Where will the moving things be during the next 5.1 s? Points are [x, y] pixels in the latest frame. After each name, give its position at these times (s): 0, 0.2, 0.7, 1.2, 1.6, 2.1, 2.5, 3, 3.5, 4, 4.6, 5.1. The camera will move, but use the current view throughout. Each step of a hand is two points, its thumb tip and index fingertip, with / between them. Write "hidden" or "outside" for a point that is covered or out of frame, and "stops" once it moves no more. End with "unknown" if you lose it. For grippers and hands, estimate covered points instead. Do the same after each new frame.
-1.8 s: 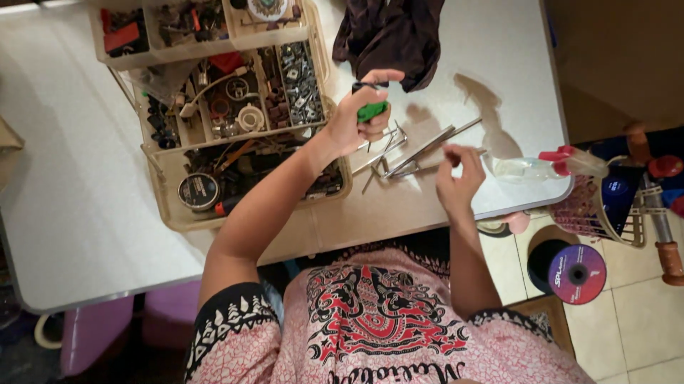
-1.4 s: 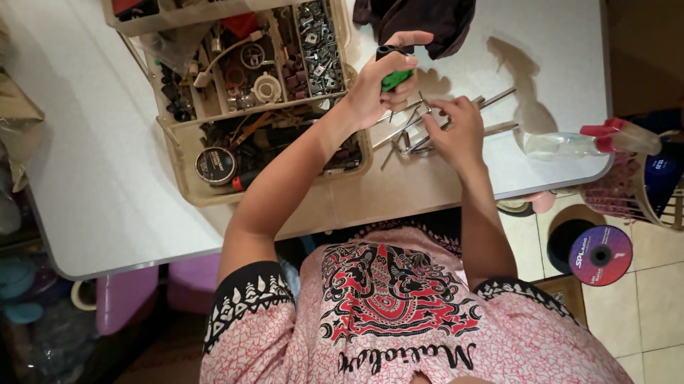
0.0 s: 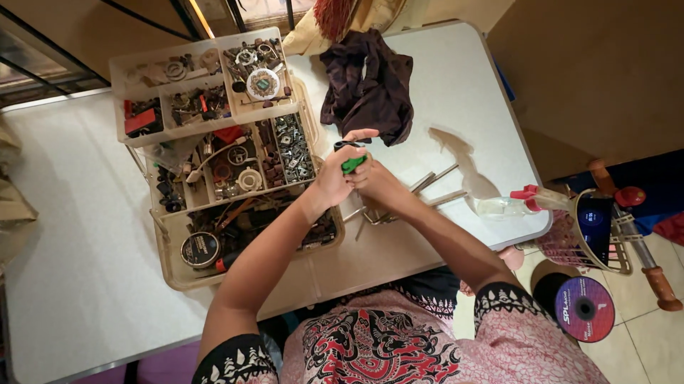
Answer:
thin silver hex key: hidden hidden [397, 152] [389, 171] [381, 182] [416, 181] [420, 184] [413, 186] [415, 190] [428, 186] [433, 167] [405, 138]
left hand: [361, 150]/[375, 136] [354, 150]/[373, 135] [355, 151]/[373, 145] [360, 158]/[382, 151] [362, 158]/[369, 162] [365, 156]/[380, 157] [365, 158]/[379, 158] [367, 159]/[382, 159] [368, 160]/[384, 160] [365, 173]/[383, 142] [349, 173]/[388, 137] [341, 180]/[389, 149]
right hand: [361, 187]/[352, 183] [354, 179]/[350, 170] [402, 158]/[405, 152] [400, 184]/[405, 183] [384, 193]/[391, 183] [412, 187]/[413, 182] [416, 189]/[418, 184] [413, 192]/[419, 190] [414, 192]/[413, 189] [423, 188]/[420, 184] [430, 167]/[447, 155] [402, 140]/[443, 116]

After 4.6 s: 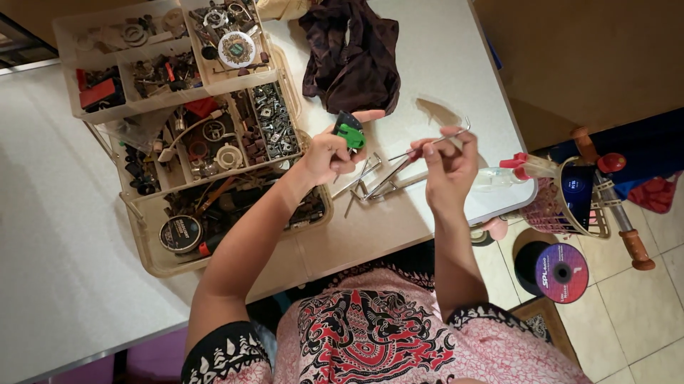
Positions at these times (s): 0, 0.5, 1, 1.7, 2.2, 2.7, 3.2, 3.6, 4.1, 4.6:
green and black hex key holder: [349, 132] [347, 139] [346, 140] [351, 146] [356, 150] [355, 147] [355, 147] [354, 143] [353, 143] [348, 137]
thin silver hex key: [430, 144] [401, 112] [392, 109] [370, 135] [368, 147] [366, 144] [369, 143] hidden hidden hidden
left hand: [339, 153]/[381, 112] [331, 160]/[382, 124] [330, 158]/[374, 122] [338, 166]/[373, 133] [343, 170]/[376, 140] [341, 167]/[377, 132] [339, 169]/[386, 128] [337, 167]/[386, 119] [336, 167]/[383, 120] [334, 162]/[380, 114]
right hand: [427, 144]/[445, 130] [397, 114]/[443, 87] [384, 113]/[430, 83] [372, 140]/[384, 113] [374, 140]/[377, 139] [376, 143]/[372, 137] [378, 143]/[376, 133] [373, 157]/[369, 136] [374, 150]/[368, 139] [370, 143]/[369, 133]

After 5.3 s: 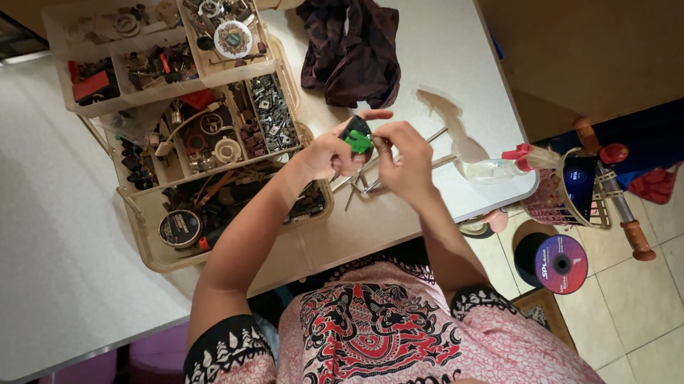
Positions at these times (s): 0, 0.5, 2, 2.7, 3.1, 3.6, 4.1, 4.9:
green and black hex key holder: [357, 137] [384, 115] [388, 148] [394, 150] [390, 157] [379, 164] [373, 143] [374, 129]
left hand: [343, 161]/[388, 114] [374, 133]/[378, 105] [381, 156]/[395, 130] [376, 155]/[399, 128] [365, 174]/[398, 135] [363, 170]/[396, 122] [364, 148]/[393, 111] [361, 131]/[383, 104]
right hand: [378, 138]/[378, 132] [403, 123]/[405, 120] [374, 173]/[408, 117] [386, 174]/[417, 115] [387, 181]/[412, 121] [379, 190]/[396, 130] [372, 163]/[392, 129] [391, 133]/[394, 135]

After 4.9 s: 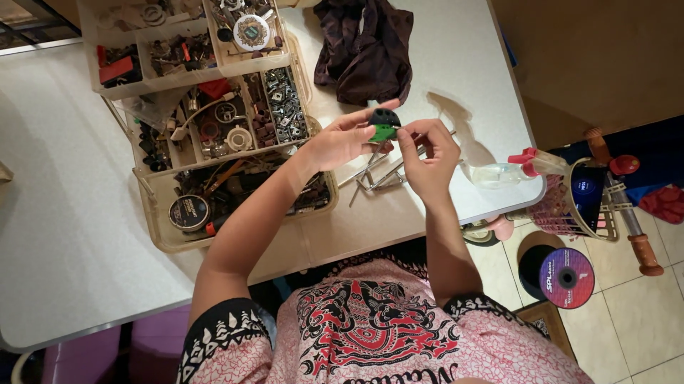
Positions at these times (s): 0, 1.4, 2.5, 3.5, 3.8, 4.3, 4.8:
green and black hex key holder: [384, 126] [367, 123] [369, 130] stops
medium silver hex key: [361, 180] [361, 180] [361, 180] [366, 170] [379, 159] [382, 155] [428, 121]
left hand: [371, 127]/[394, 102] [359, 114]/[392, 108] [362, 121]/[393, 118] [362, 121]/[393, 119] [363, 122]/[393, 121] [360, 117]/[388, 118] [360, 117]/[384, 118]
right hand: [401, 131]/[404, 132] [416, 141]/[423, 132] [367, 151]/[367, 149] [387, 148]/[388, 138] [391, 140]/[396, 141] [400, 131]/[409, 130] [473, 106]/[479, 108]

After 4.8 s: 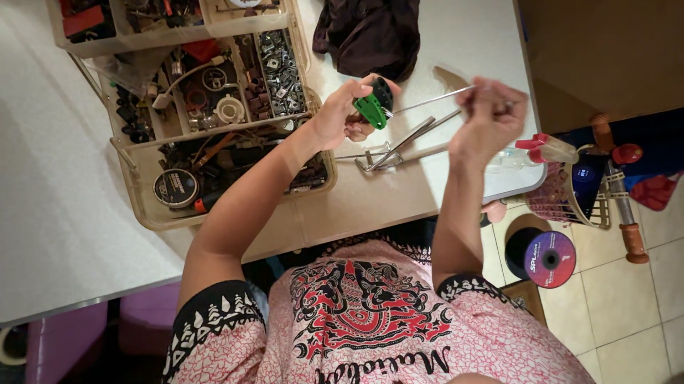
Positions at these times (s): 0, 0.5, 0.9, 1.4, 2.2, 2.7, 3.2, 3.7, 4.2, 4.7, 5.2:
green and black hex key holder: [375, 103] [374, 109] [374, 111] [381, 117] [384, 118] [382, 107] [382, 101] [384, 101] [400, 116] stops
medium silver hex key: [444, 96] [433, 99] [432, 100] [436, 104] [403, 115] [405, 98] [404, 91] [405, 89] hidden hidden hidden
left hand: [369, 89]/[394, 92] [369, 95]/[394, 98] [371, 98]/[395, 101] [383, 106]/[403, 103] [384, 103]/[398, 105] [378, 91]/[393, 93] [375, 85]/[398, 85] [374, 88]/[399, 79] [393, 108]/[411, 101] [393, 108]/[409, 103] [389, 102]/[409, 99]
right hand: [488, 82]/[494, 84] [488, 85]/[499, 89] [485, 88]/[497, 91] [470, 94]/[482, 97] [417, 108]/[422, 108] [409, 120]/[422, 86] [395, 130]/[419, 78] [392, 128]/[427, 78] [402, 144]/[426, 107] [402, 143]/[426, 114] [399, 138]/[416, 112]

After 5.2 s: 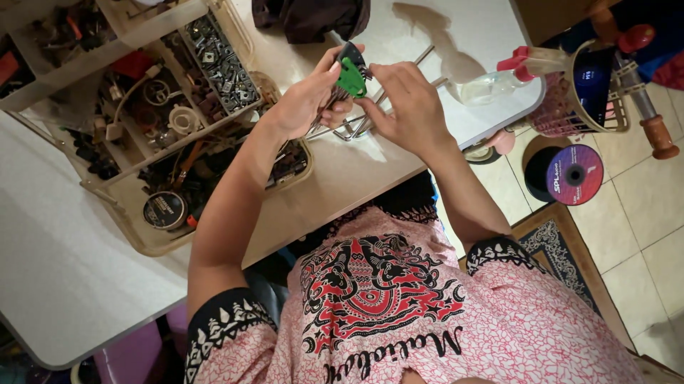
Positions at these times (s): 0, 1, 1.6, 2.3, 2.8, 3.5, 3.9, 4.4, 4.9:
green and black hex key holder: [352, 71] [362, 76] [383, 75] [372, 89] [358, 77] [325, 48] [327, 53] [331, 59] [339, 60]
long silver hex key: [332, 129] [332, 129] [332, 129] [332, 129] [332, 129] [332, 129] [325, 126] [391, 54] [439, 64]
left hand: [337, 62]/[364, 51] [358, 106]/[357, 36] [343, 77]/[353, 50] [346, 75]/[350, 66] [326, 83]/[360, 73] [292, 42]/[334, 95] [295, 47]/[335, 98] [298, 54]/[339, 105] [308, 57]/[344, 105]
right hand: [364, 101]/[372, 67] [369, 89]/[372, 69] [383, 93]/[403, 92] [390, 105]/[398, 94] [384, 87]/[385, 64] [360, 114]/[355, 101] [351, 122]/[350, 116] [404, 54]/[406, 52] [486, 27]/[479, 28]

